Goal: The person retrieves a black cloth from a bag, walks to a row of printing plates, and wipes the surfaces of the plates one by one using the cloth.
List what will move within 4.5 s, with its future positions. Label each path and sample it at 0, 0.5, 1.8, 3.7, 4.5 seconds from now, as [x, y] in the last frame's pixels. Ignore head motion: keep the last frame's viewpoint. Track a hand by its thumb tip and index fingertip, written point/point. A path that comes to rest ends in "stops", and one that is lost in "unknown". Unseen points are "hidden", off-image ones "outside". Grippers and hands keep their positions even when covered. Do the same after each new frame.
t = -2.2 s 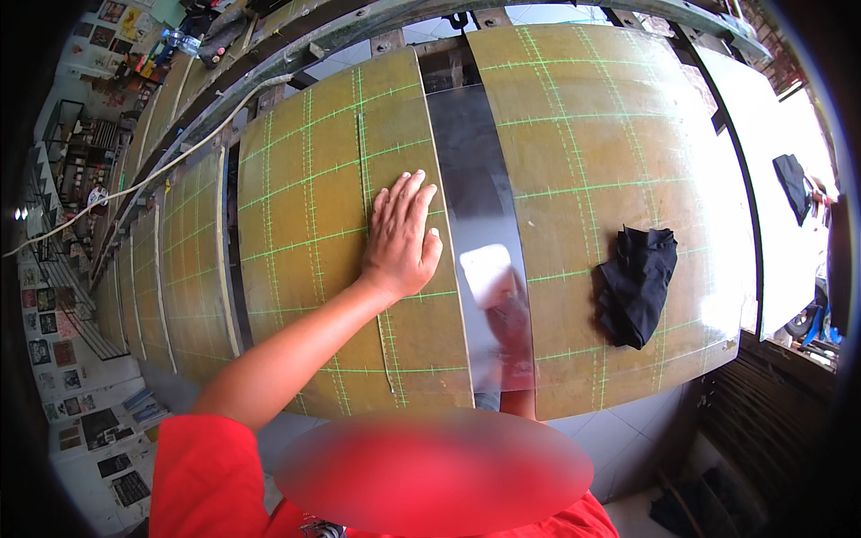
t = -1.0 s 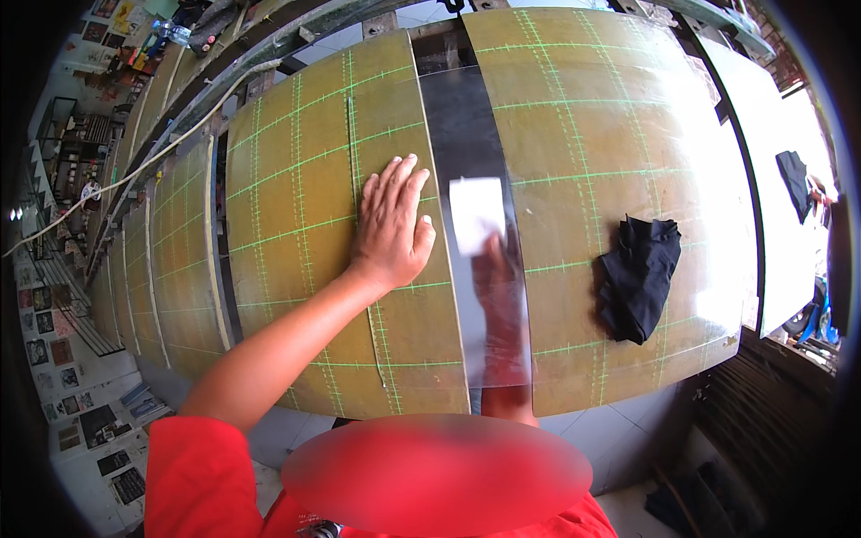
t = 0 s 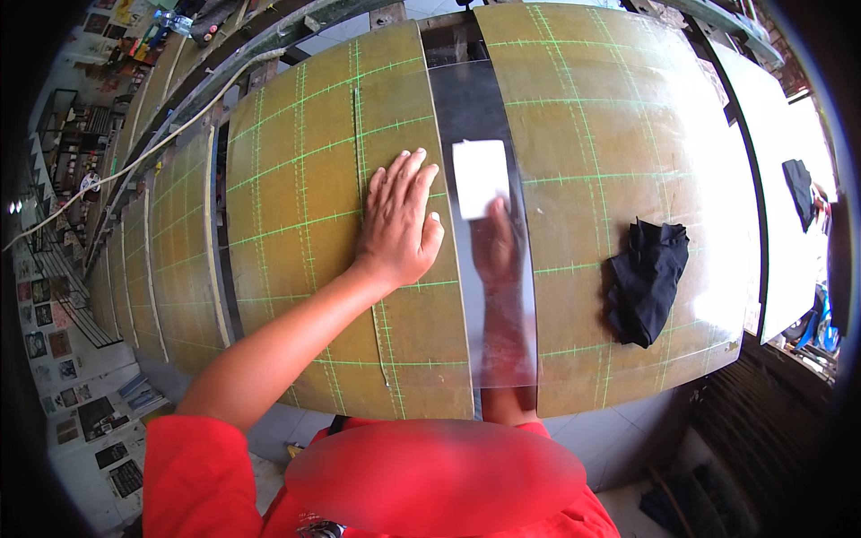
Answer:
right hand: [497, 209]/[485, 189] [508, 284]/[508, 258] [500, 218]/[484, 194] [501, 207]/[483, 181] [494, 192]/[480, 163]

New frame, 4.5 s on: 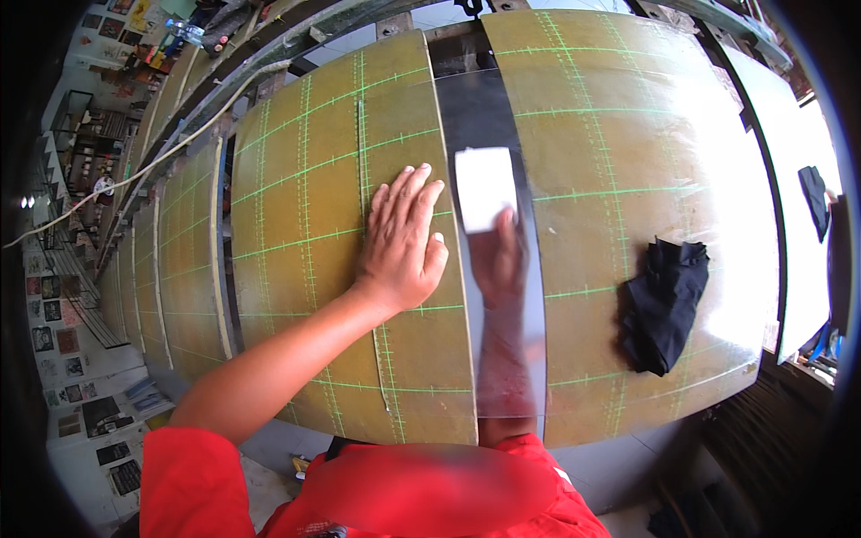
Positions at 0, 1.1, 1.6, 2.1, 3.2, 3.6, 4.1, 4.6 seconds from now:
white sponge block: [486, 190] [466, 86] [481, 258] [475, 269] [634, 446] [514, 296] [473, 119] [466, 96]
left hand: [428, 237]/[433, 182] [424, 227]/[432, 176] [422, 233]/[429, 181] [417, 233]/[425, 181] [461, 221]/[455, 174] [441, 225]/[440, 179] [432, 225]/[431, 175] [431, 229]/[429, 174]
right hand: [507, 208]/[492, 177] [483, 103]/[473, 92] [508, 274]/[493, 244] [498, 281]/[487, 248] [608, 471]/[642, 447] [534, 339]/[509, 303] [513, 151]/[480, 134] [502, 133]/[469, 112]

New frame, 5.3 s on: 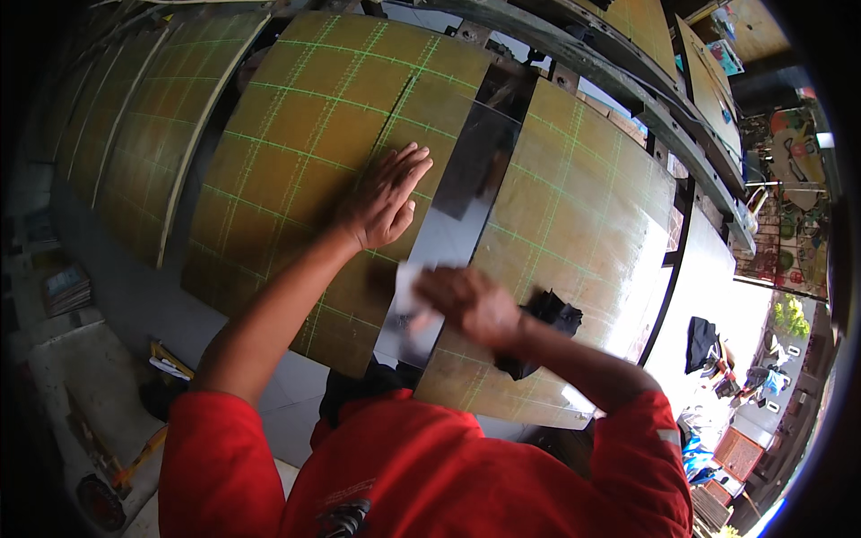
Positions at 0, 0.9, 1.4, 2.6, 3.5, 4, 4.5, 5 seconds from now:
white sponge block: [416, 289] [423, 304] [416, 293] [452, 199] [453, 197] [454, 197] [462, 198] [462, 192]
right hand: [451, 286]/[427, 265] [452, 299]/[431, 280] [454, 291]/[429, 272] [461, 238]/[452, 213] [435, 316]/[424, 301] [476, 226]/[463, 196] [459, 222]/[458, 194] [461, 226]/[454, 200]

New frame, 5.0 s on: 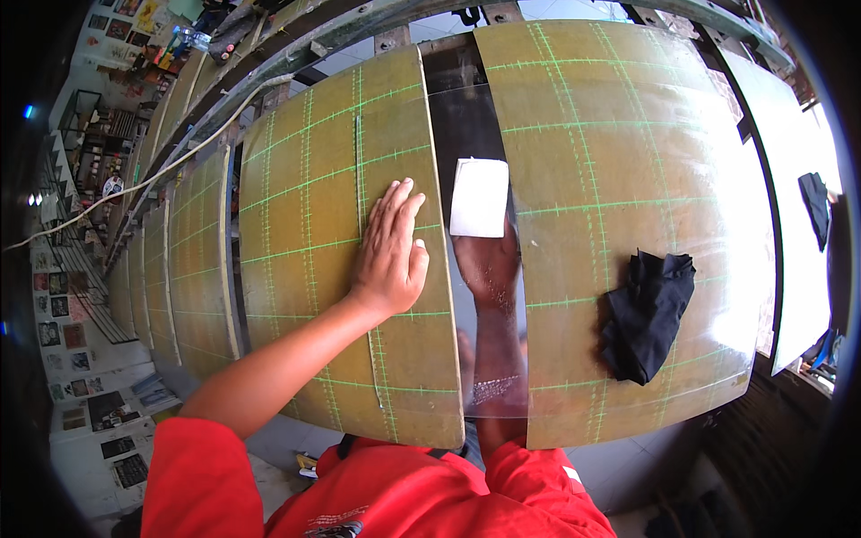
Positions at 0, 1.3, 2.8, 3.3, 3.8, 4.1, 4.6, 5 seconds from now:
white sponge block: [479, 198] [473, 223] [457, 248] [468, 222] [474, 257] [460, 234] [481, 262] [480, 239]
right hand: [500, 233]/[477, 210] [496, 239]/[472, 217] [466, 269]/[467, 226] [485, 238]/[476, 203] [495, 265]/[482, 229] [476, 247]/[474, 214] [497, 262]/[490, 231] [501, 252]/[486, 225]

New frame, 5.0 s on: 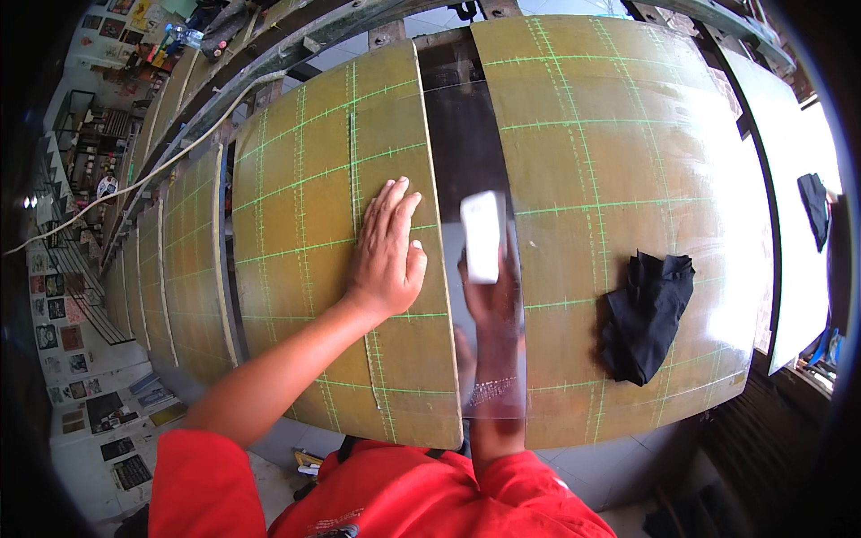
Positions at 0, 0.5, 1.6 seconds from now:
white sponge block: [480, 237] [477, 199] [473, 193]
right hand: [502, 250]/[487, 222] [487, 216]/[476, 195] [491, 206]/[478, 182]

